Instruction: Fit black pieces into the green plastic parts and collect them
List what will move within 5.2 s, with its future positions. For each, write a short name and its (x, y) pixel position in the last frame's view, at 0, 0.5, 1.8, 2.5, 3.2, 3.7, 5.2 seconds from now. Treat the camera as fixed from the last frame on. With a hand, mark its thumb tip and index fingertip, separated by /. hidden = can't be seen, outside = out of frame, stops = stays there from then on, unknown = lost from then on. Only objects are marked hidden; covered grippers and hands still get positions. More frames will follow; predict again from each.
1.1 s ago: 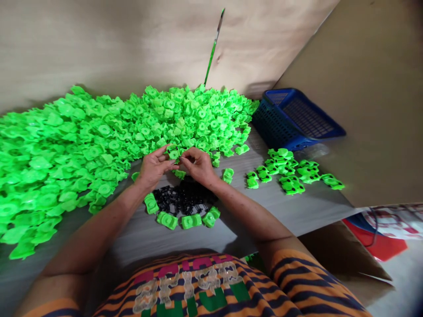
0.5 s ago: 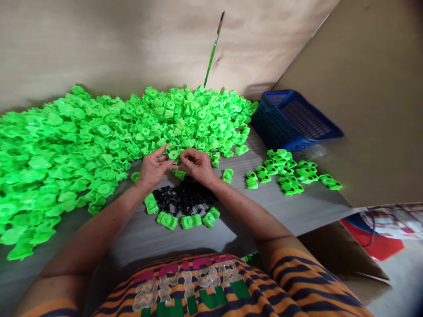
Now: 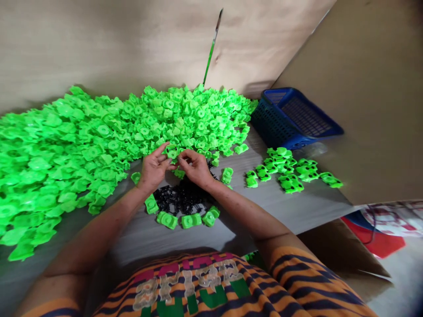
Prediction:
left hand: (175, 158)/(171, 142) (171, 153)/(169, 142) (175, 162)/(169, 149) (174, 165)/(176, 149) (180, 166)/(178, 149) (179, 156)/(178, 150) (171, 159)/(168, 144)
right hand: (178, 159)/(179, 162) (179, 153)/(187, 152) (229, 157)/(225, 158) (198, 162)/(195, 164) (181, 156)/(182, 160) (181, 156)/(182, 161) (201, 165)/(198, 170)

